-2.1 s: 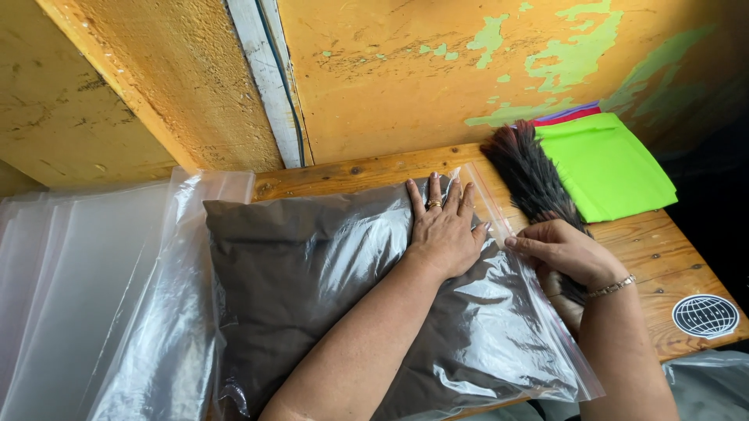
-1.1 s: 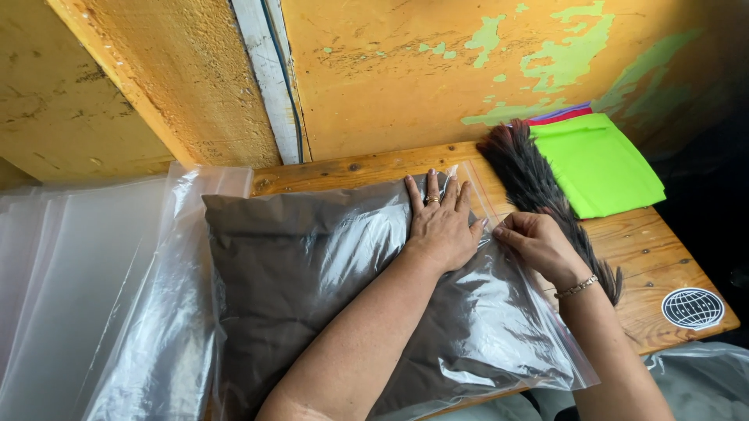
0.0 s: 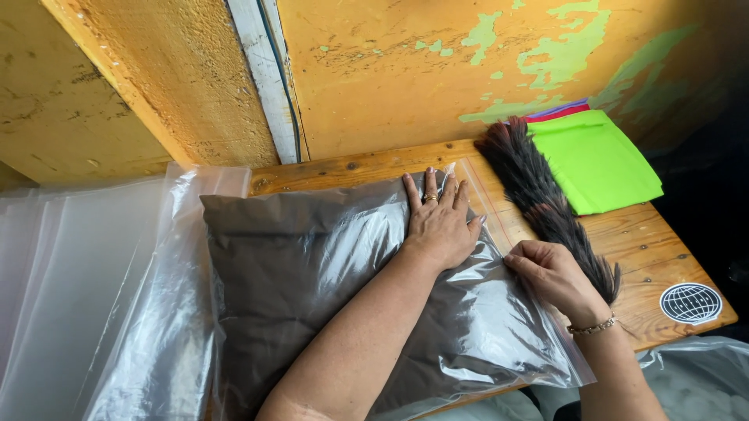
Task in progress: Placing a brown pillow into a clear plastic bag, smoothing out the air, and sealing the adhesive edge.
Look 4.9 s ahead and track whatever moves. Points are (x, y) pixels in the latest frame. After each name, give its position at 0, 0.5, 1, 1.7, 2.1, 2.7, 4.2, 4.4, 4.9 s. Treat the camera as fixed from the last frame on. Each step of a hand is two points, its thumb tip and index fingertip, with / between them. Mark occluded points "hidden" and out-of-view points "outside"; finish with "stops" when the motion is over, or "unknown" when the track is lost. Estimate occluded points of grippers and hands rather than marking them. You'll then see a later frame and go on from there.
brown pillow in clear plastic bag: (378, 294) (378, 294) (374, 294) (378, 297) (400, 295) (393, 298) (403, 296) (390, 317) (389, 306)
dark feather duster: (545, 205) (545, 205) (545, 205) (545, 205) (545, 205) (545, 205) (540, 203) (577, 165) (315, 385)
right hand: (506, 262)/(506, 275) (512, 268)/(528, 291) (526, 298)/(548, 322) (553, 350)/(578, 371) (580, 292)/(590, 296) (487, 254)/(502, 180) (558, 231)/(560, 223) (570, 194)/(581, 170) (409, 327)/(367, 294)

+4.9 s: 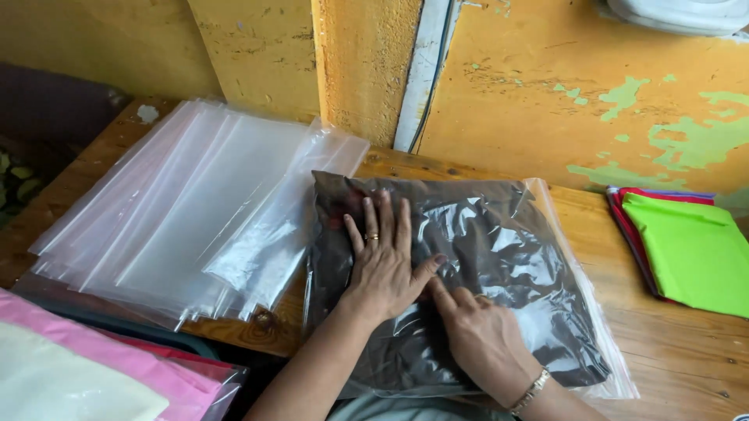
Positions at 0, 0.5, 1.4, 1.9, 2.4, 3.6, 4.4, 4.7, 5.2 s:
brown pillow in clear plastic bag: (454, 284) (435, 280) (444, 289) (489, 134) (465, 250) (479, 273) (466, 276) stops
dark feather duster: (412, 275) (552, 247) (630, 285) (630, 285) (621, 289) (591, 241) (495, 235) (524, 236) (445, 282)
left hand: (442, 256)/(401, 198) (438, 255)/(404, 200) (362, 246)/(305, 211) (364, 220)/(316, 203) (336, 253)/(366, 222) (459, 292)/(446, 243) (465, 295)/(442, 236) (463, 292)/(430, 236) (465, 313)/(456, 240)
right hand: (458, 317)/(433, 273) (569, 284)/(570, 260) (530, 247)/(561, 236) (747, 227)/outside (628, 322)/(631, 315) (606, 281)/(603, 242) (513, 294)/(497, 260) (541, 287)/(533, 266) (481, 370)/(474, 315)

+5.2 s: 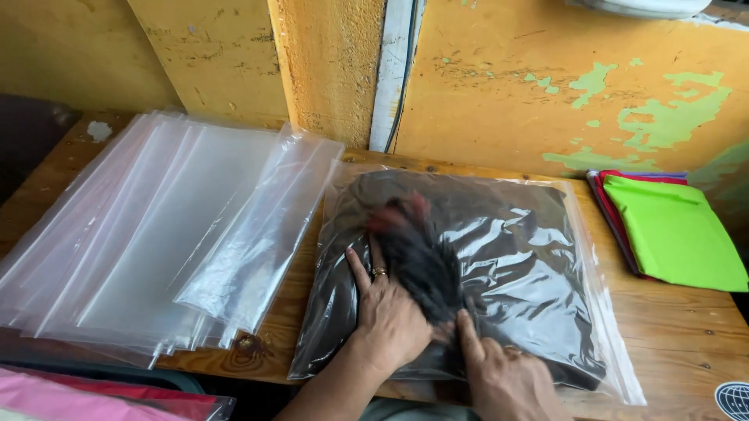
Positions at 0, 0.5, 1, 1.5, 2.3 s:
dark feather duster: (433, 287) (511, 263) (587, 273) (535, 244) (619, 289)
left hand: (455, 314)/(441, 242) (455, 292)/(409, 223) (456, 301)/(413, 232) (457, 299)/(416, 238) (442, 292)/(412, 246)
right hand: (476, 368)/(464, 314) (523, 335)/(518, 294) (587, 292)/(592, 278) (543, 280)/(530, 254) (613, 325)/(609, 304)

